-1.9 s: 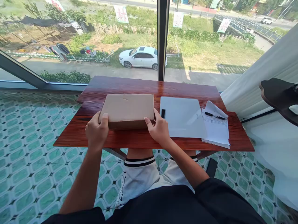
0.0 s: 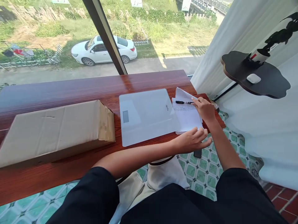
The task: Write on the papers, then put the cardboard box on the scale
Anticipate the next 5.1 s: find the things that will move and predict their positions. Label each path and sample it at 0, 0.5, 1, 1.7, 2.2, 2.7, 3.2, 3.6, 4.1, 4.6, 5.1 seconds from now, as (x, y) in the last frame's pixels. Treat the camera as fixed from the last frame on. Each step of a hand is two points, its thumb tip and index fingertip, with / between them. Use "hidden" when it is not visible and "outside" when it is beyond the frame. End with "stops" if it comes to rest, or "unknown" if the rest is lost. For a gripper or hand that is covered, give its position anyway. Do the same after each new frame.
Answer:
black pen: (185, 103) (187, 102) (206, 112) (206, 106) (206, 105) (206, 105) (206, 105) (206, 105) (209, 105) (194, 99) (189, 100)
left hand: (199, 143)/(211, 139) (198, 143)/(207, 138) (197, 141)/(206, 136) stops
right hand: (193, 104)/(192, 99) (193, 104)/(194, 102) (199, 103)/(200, 104) (193, 104)/(196, 109) (193, 104)/(196, 109) (195, 104)/(196, 109) (195, 104)/(196, 109) (195, 104)/(196, 110) (202, 99)/(201, 106) (200, 101)/(203, 97) (197, 100)/(197, 101)

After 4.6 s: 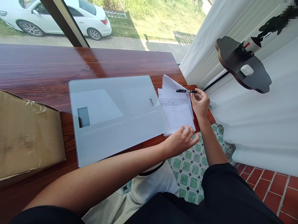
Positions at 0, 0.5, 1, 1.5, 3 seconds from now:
black pen: (187, 91) (187, 94) (191, 97) (188, 101) (180, 104)
left hand: (188, 141)/(197, 135) (186, 141)/(196, 134) (188, 151)/(198, 150) (138, 161)/(151, 164) unknown
right hand: (192, 94)/(194, 89) (188, 93)/(188, 94) stops

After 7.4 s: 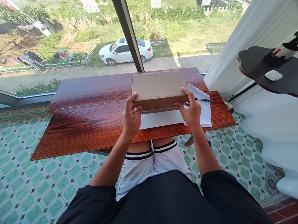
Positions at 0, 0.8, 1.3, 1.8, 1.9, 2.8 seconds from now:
brown cardboard box: (159, 90) (166, 94) stops
left hand: (141, 106)/(135, 95) (147, 108)/(146, 98) (148, 110)/(147, 100) stops
right hand: (175, 102)/(182, 90) (181, 104)/(186, 93) (181, 106)/(187, 94) stops

